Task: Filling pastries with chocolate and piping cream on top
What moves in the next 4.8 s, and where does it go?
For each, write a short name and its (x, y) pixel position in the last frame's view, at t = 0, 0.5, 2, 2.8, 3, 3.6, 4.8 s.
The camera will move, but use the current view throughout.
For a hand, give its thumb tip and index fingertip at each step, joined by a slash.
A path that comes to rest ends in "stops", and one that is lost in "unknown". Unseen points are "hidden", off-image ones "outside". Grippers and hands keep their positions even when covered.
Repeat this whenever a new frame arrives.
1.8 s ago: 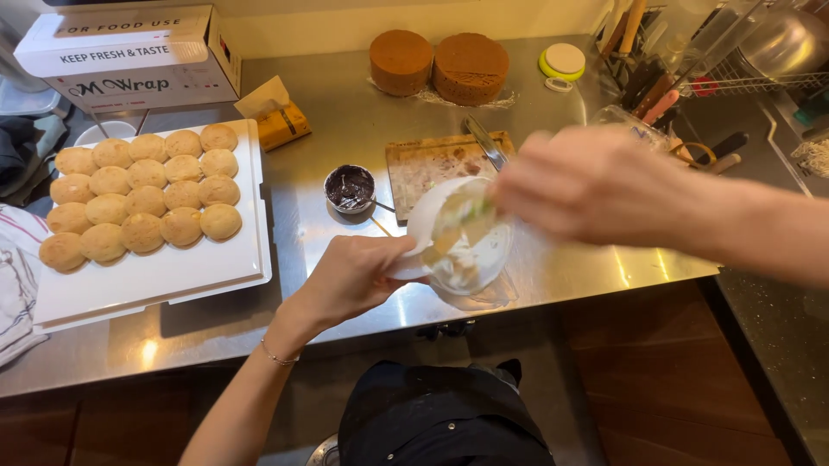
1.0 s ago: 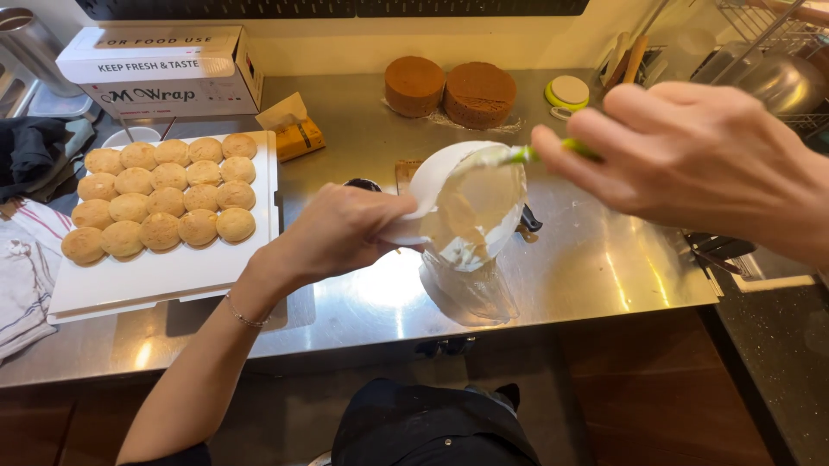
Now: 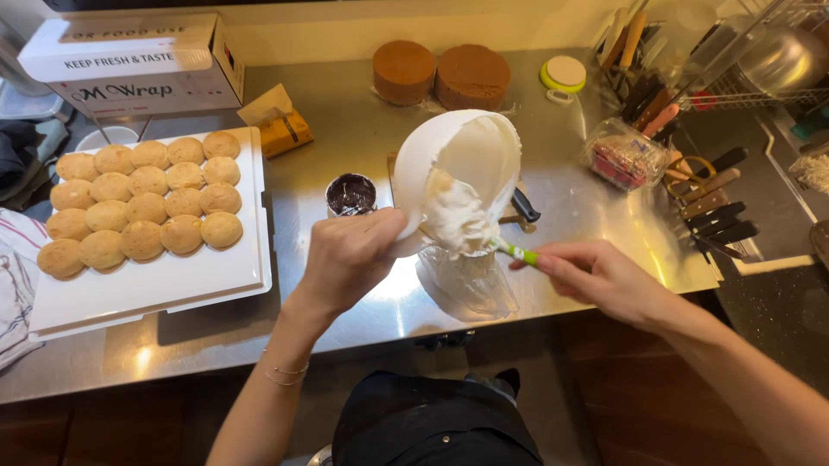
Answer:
white plastic jug with cream residue: (456, 179) (357, 180) (573, 241) stops
green spatula: (514, 252) (511, 259) (613, 250) stops
under-counter fridge door: hidden hidden hidden (614, 400) (675, 413) (686, 418) outside
white plastic jug with pale liquid: hidden hidden hidden hidden hidden (524, 280) outside
long red spoon: hidden hidden hidden hidden hidden (527, 289) outside
left hand: (397, 220)/(392, 244) (375, 238)/(348, 264) (577, 293)/(538, 270) outside (505, 379)/(497, 374) (520, 298)/(515, 292) outside
right hand: (543, 256)/(518, 270) (525, 273)/(525, 253) (669, 223)/(653, 235) (639, 408)/(634, 410) (696, 435)/(690, 451) (727, 446)/(740, 447) outside

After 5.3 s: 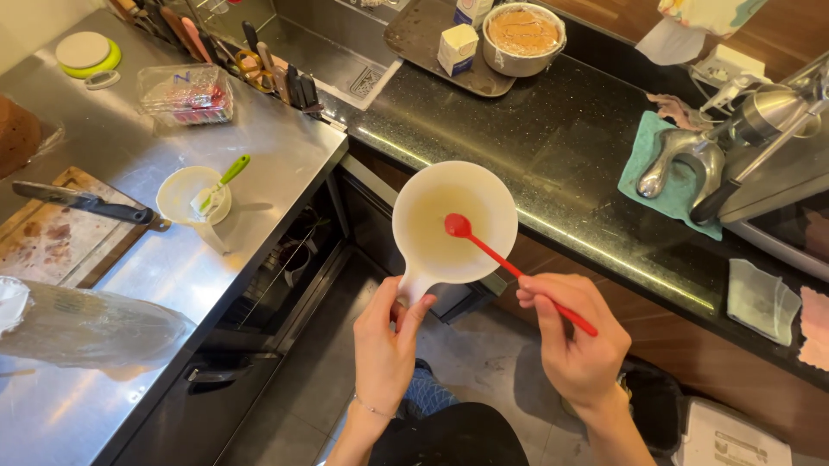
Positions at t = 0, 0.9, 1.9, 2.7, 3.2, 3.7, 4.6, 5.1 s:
piping bag of whipped cream: (85, 325) (85, 325) (85, 325) (85, 325) (85, 325) (85, 325) (85, 325) (87, 308)
under-counter fridge door: (378, 214) (378, 214) (378, 214) (405, 225) (417, 229) (414, 232) (297, 263) hidden
white plastic jug with pale liquid: (453, 223) (421, 224) (407, 227) (328, 263) hidden hidden hidden hidden
long red spoon: (513, 269) (459, 239) (442, 235) (345, 258) hidden hidden hidden hidden
left hand: (429, 297)/(419, 301) (412, 282)/(399, 304) (399, 284)/(393, 293) (332, 288)/(331, 296) (285, 248)/(293, 265) (279, 242)/(290, 250) (69, 390)/(93, 378) (45, 373)/(96, 326)
right hand: (546, 296)/(531, 287) (474, 256)/(473, 231) (465, 247)/(467, 211) (441, 257)/(454, 241) (483, 263)/(483, 250) (470, 280)/(474, 260) (267, 333)/(259, 346) (196, 266)/(169, 283)

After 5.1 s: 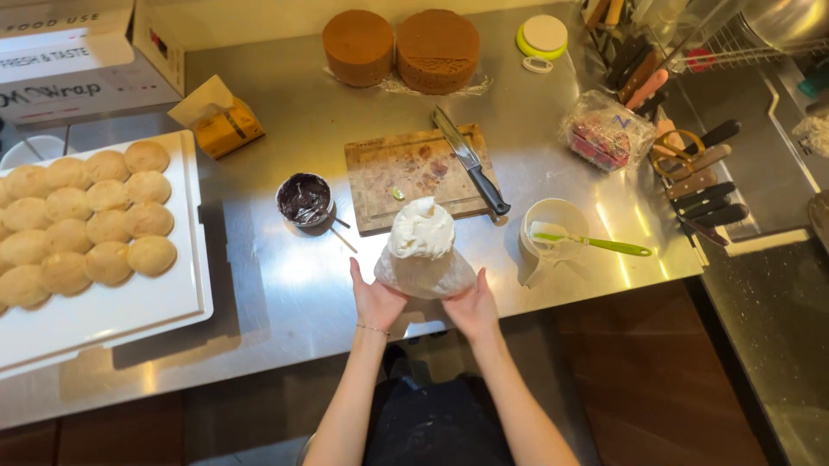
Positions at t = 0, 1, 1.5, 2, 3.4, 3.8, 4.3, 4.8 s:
piping bag of whipped cream: (422, 250) outside outside outside (573, 149) (628, 156) (380, 176) outside
left hand: (350, 256)/(394, 248) outside outside outside (551, 92)/(565, 96) outside/(637, 28) (368, 73)/(370, 87) outside
right hand: (483, 264)/(455, 257) outside outside (759, 103)/(720, 101) (588, 117)/(577, 126) (615, 98)/(618, 117) (402, 101)/(378, 78) outside/(39, 172)

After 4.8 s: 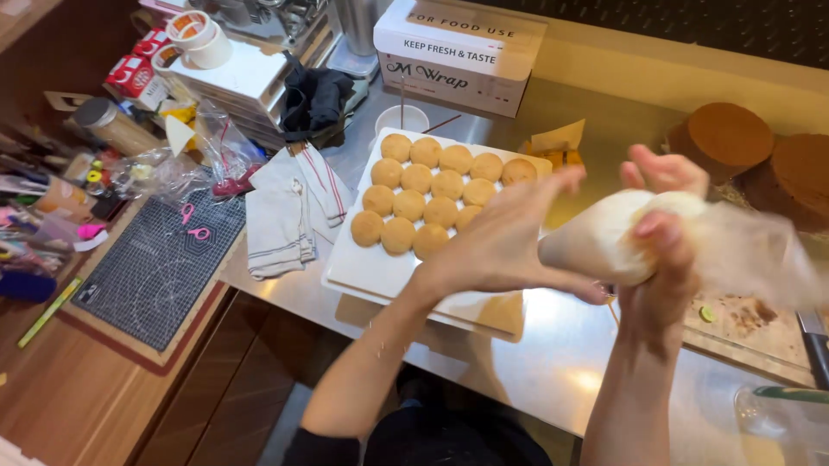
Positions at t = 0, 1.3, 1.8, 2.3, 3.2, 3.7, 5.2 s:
piping bag of whipped cream: (622, 237) (419, 106) (415, 104) (407, 98) (403, 111) (417, 123) (450, 113)
left hand: (604, 300)/(591, 186) (418, 149)/(445, 152) (418, 148)/(447, 153) (412, 142)/(442, 148) (402, 148)/(427, 149) (412, 157)/(439, 160) (446, 151)/(466, 157)
right hand: (663, 220)/(645, 236) (436, 83)/(438, 106) (432, 80)/(434, 105) (423, 72)/(427, 99) (420, 85)/(423, 115) (440, 101)/(436, 126) (472, 86)/(473, 118)

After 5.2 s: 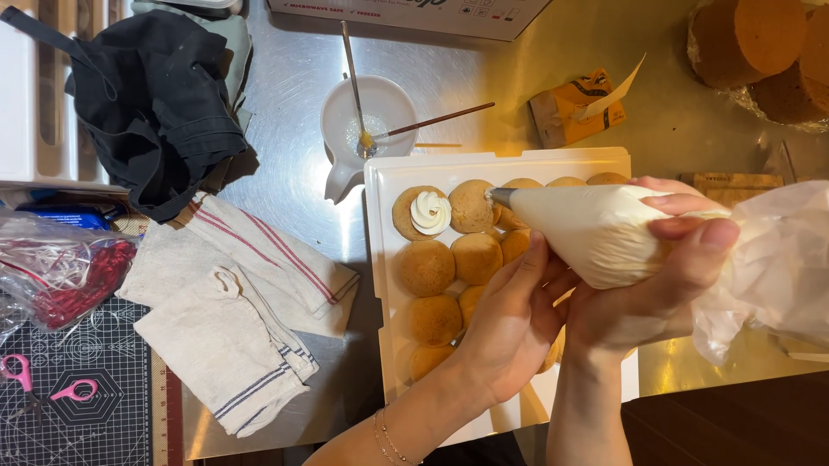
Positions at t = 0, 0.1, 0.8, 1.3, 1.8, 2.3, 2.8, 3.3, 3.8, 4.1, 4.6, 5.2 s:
piping bag of whipped cream: (604, 232) (603, 229) (594, 259) (609, 265) (627, 238) (685, 248) (677, 238) (666, 241) (665, 263) (671, 267) (691, 245) (752, 246)
left hand: (536, 235)/(575, 241) (534, 234)/(571, 239) (523, 259)/(563, 256) (538, 264)/(576, 268) (551, 242)/(585, 241) (602, 263)/(636, 255) (595, 251)/(631, 247) (583, 255)/(620, 251) (581, 272)/(617, 269) (587, 277)/(622, 272) (600, 259)/(635, 252) (650, 262)/(682, 247)
right hand: (726, 238)/(658, 242) (727, 237)/(655, 241) (712, 271)/(639, 270) (731, 277)/(655, 277) (766, 254)/(684, 253) outside/(743, 257) (821, 245)/(727, 251) (818, 254)/(721, 258) (803, 275)/(712, 279) (809, 280)/(719, 282) outside/(741, 262) outside/(817, 259)

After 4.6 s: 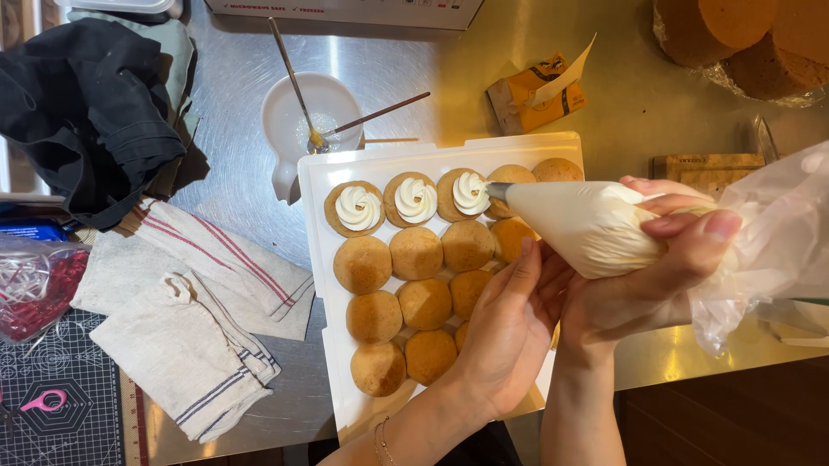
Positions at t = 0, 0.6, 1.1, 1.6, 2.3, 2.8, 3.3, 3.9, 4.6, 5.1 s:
piping bag of whipped cream: (600, 225) (662, 223) (651, 213) (641, 232) (659, 235) (725, 209) (708, 206) (699, 205) (700, 233) (706, 237)
left hand: (530, 245)/(569, 237) (579, 246)/(618, 230) (571, 238)/(607, 222) (558, 254)/(594, 239) (574, 256)/(612, 240) (598, 234)/(644, 212) (621, 229)/(659, 216) (611, 230)/(650, 216) (612, 255)/(648, 238) (620, 257)/(659, 241)
right hand: (730, 229)/(652, 240) (817, 237)/(731, 233) (793, 215)/(705, 232) (784, 237)/(694, 247) (798, 239)/(710, 252) outside/(811, 221) outside/(764, 220) outside/(762, 221) outside/(747, 252) outside/(757, 256)

